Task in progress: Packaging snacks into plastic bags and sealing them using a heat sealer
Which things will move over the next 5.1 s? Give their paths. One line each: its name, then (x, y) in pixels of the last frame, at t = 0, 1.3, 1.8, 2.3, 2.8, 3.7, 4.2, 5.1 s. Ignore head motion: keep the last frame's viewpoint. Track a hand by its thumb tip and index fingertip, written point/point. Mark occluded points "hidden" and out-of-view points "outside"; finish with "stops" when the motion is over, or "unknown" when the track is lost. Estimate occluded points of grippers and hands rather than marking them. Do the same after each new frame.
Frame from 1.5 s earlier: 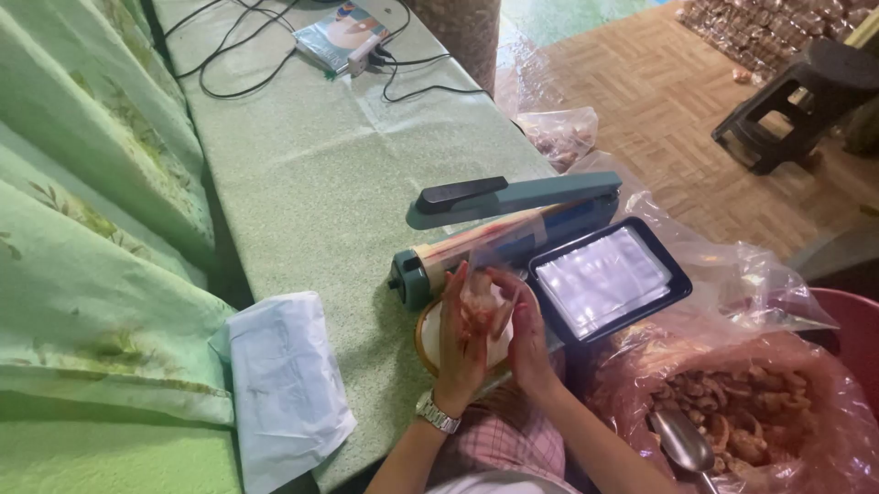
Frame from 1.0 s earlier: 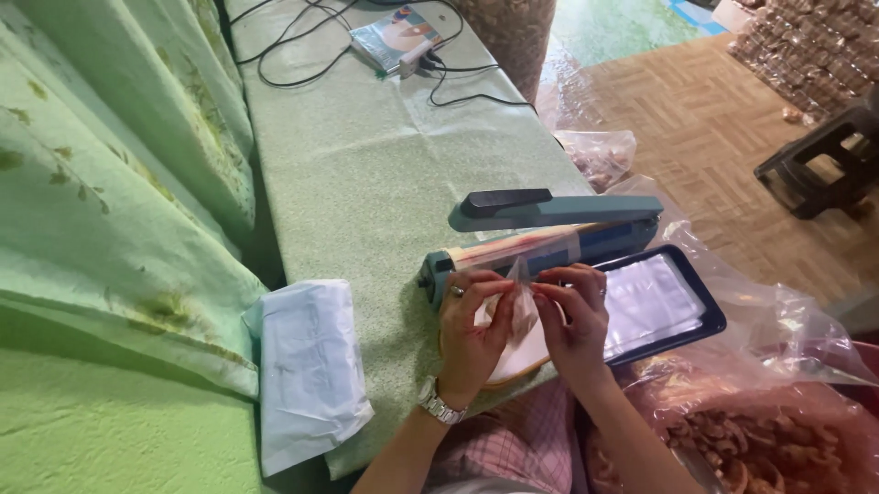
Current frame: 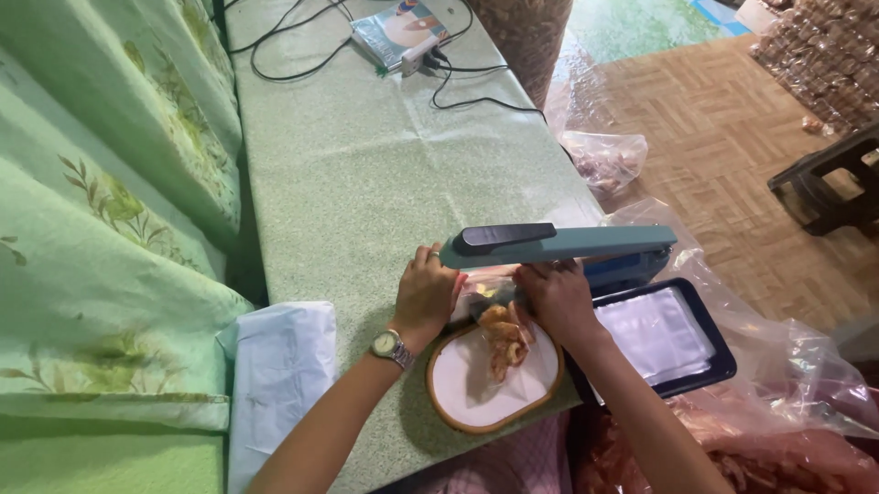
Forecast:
teal heat sealer with hinged arm: (560, 261) (542, 270) (544, 268) (547, 268) (546, 269) (548, 279) stops
left hand: (462, 281)/(449, 273) (469, 268)/(474, 272) (484, 270)/(480, 262) (482, 257)/(490, 256) (473, 236)/(468, 227) (478, 231)/(461, 246) stops
right hand: (515, 280)/(517, 274) (437, 224)/(445, 192) (438, 227)/(447, 200) (442, 225)/(449, 202) (478, 201)/(476, 168) (503, 314)/(506, 309) (504, 314)/(504, 314) (501, 297)/(505, 303)

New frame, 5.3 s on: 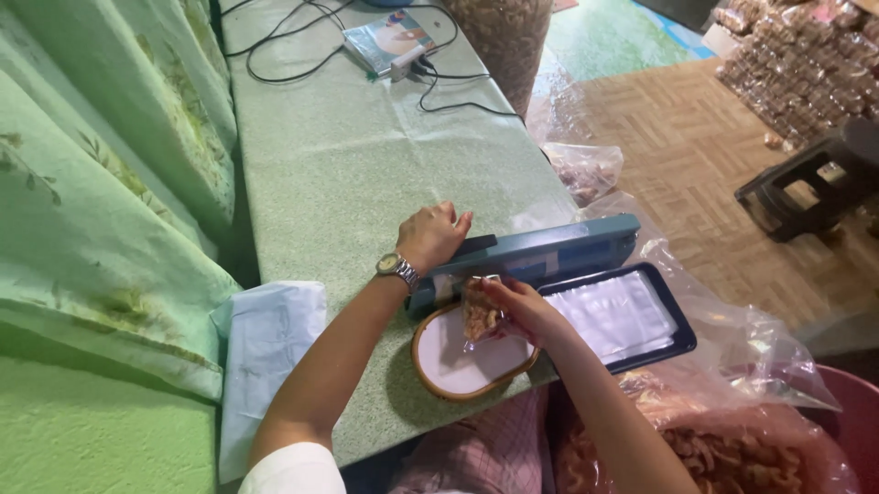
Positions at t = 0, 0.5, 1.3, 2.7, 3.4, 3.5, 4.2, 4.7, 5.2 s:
small clear snack packet: (482, 310) (523, 300) (666, 371) hidden hidden hidden hidden hidden hidden
large clear plastic bag: (721, 313) (721, 313) (721, 313) (686, 272) (687, 277) (681, 278) (707, 268) (723, 279) (723, 279)
left hand: (469, 215)/(452, 226) (504, 164)/(482, 116) (667, 384)/(654, 339) (576, 371)/(572, 334) (591, 377)/(590, 341) (591, 374)/(589, 339) (585, 374)/(591, 338) (571, 334)/(585, 316) (546, 348)/(570, 333)
right hand: (475, 279)/(480, 284) (522, 334)/(525, 289) (649, 398)/(674, 372) (740, 251)/(764, 210) (656, 338)/(642, 334) (658, 351)/(652, 346) (730, 245)/(753, 220) (605, 348)/(602, 341) (570, 351)/(570, 350)

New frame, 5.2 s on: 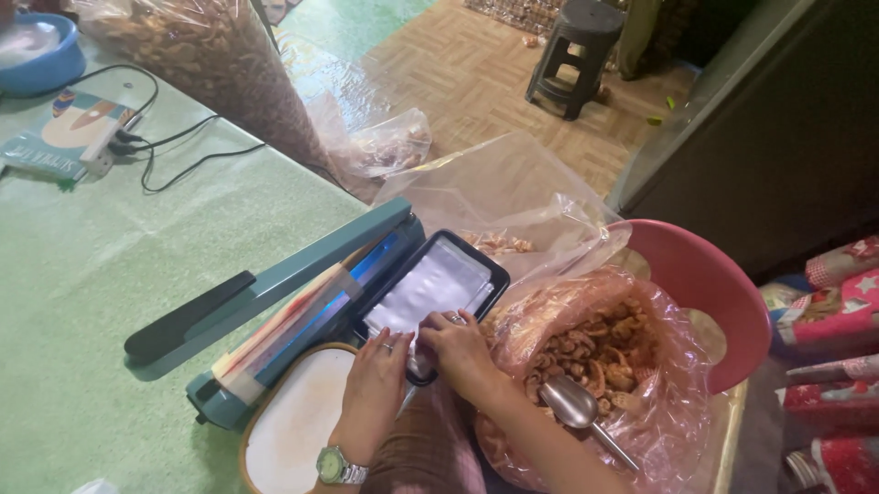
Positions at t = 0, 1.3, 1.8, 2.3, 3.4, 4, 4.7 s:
small clear snack packet: (418, 351) (500, 430) (491, 432) (490, 427) (489, 419) (504, 421) (500, 424)
metal scoop: (575, 408) (567, 405) (568, 404) (592, 357) (561, 363) (577, 379) (564, 397)
left hand: (397, 362)/(411, 334) (507, 418)/(496, 418) (501, 417)/(488, 419) (497, 421)/(486, 422) (484, 408)/(487, 402) (500, 410)/(498, 409) (498, 416)/(499, 415)
right hand: (421, 348)/(422, 347) (592, 428)/(599, 409) (598, 440)/(599, 434) (627, 365)/(621, 355) (589, 353)/(575, 353) (606, 384)/(586, 368) (588, 382)/(584, 393)

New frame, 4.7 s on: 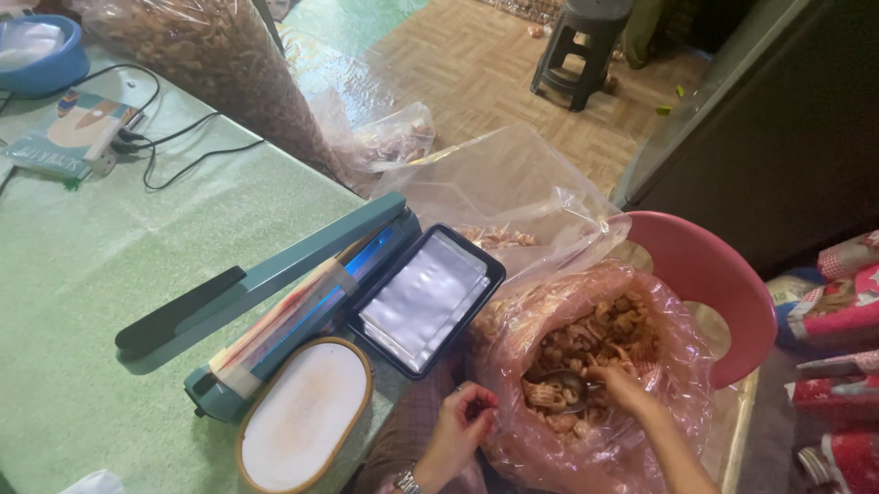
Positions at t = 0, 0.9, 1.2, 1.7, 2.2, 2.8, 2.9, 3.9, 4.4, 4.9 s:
small clear snack packet: (496, 417) (494, 419) (489, 403) (528, 376) (564, 367) (587, 360) (585, 363) (599, 375) (560, 350) (580, 344)
metal scoop: (564, 391) (559, 395) (574, 385) (595, 383) (642, 387) (630, 371) (629, 374) (644, 385) (586, 380) (576, 400)
left hand: (494, 409)/(495, 408) (488, 415)/(496, 410) (485, 391)/(486, 388) (527, 372)/(530, 368) (560, 361)/(562, 358) (587, 357)/(590, 353) (587, 358)/(589, 354) (593, 372)/(591, 367) (558, 335)/(557, 330) (565, 325)/(559, 304)
right hand: (587, 376)/(583, 387) (591, 405)/(576, 390) (607, 399)/(598, 381) (620, 420)/(617, 399) (683, 433)/(676, 406) (676, 400)/(670, 400) (678, 397)/(670, 399) (687, 397)/(678, 415) (620, 428)/(623, 404) (608, 362)/(612, 361)

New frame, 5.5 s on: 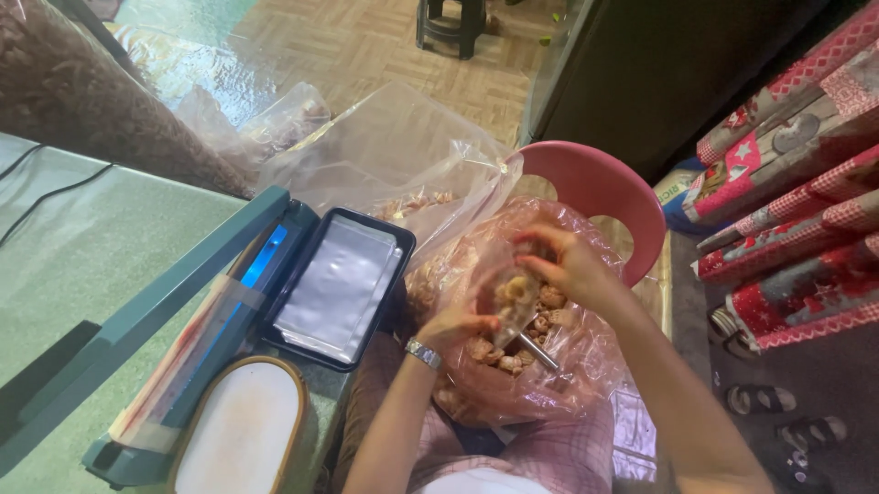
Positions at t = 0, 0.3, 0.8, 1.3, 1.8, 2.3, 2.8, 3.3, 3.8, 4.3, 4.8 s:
small clear snack packet: (512, 294) (520, 301) (522, 283) (507, 286) (476, 298) (443, 298) (231, 401) (218, 409) (218, 409) (153, 442) (154, 448)
left hand: (506, 340)/(512, 267) (513, 342)/(531, 301) (527, 318)/(510, 266) (502, 315)/(481, 265) (455, 305)/(494, 271) (418, 330)/(384, 274) (226, 481)/(174, 405) (186, 435)/(179, 396) (227, 424)/(180, 408) (126, 481)/(109, 425) (122, 452)/(116, 451)
right hand: (521, 276)/(513, 260) (523, 255)/(516, 232) (552, 256)/(542, 254) (532, 302)/(518, 279) (543, 278)/(550, 200) (444, 321)/(483, 254) (288, 404)/(258, 325) (265, 355)/(226, 347) (267, 380)/(254, 363) (177, 438)/(161, 401) (174, 412)/(166, 416)

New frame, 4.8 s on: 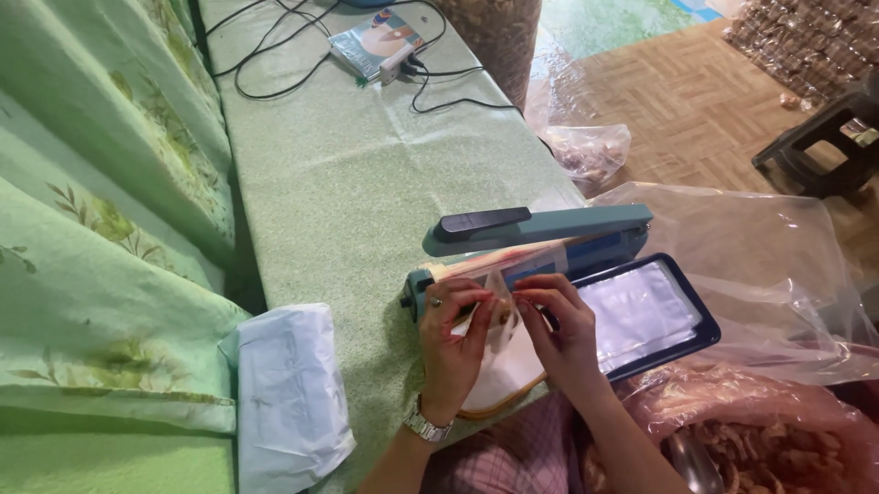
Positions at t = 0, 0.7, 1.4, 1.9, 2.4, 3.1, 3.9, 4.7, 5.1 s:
small clear snack packet: (500, 313) (504, 341) (500, 316) (501, 311) (507, 330) (498, 318) (498, 318) (494, 312) (490, 314)
left hand: (494, 300)/(490, 296) (459, 283)/(449, 281) (468, 268)/(452, 241) (459, 270)/(475, 261) (436, 246)/(452, 245) (447, 234)/(459, 228) (458, 245)/(452, 240) (465, 227)/(451, 229) (467, 227)/(451, 233)
right hand: (523, 302)/(516, 300) (517, 283)/(522, 280) (516, 270)/(511, 258) (533, 204)/(517, 200) (422, 222)/(426, 184) (420, 226)/(428, 197) (446, 196)/(440, 166) (525, 316)/(512, 275) (498, 309)/(492, 279)

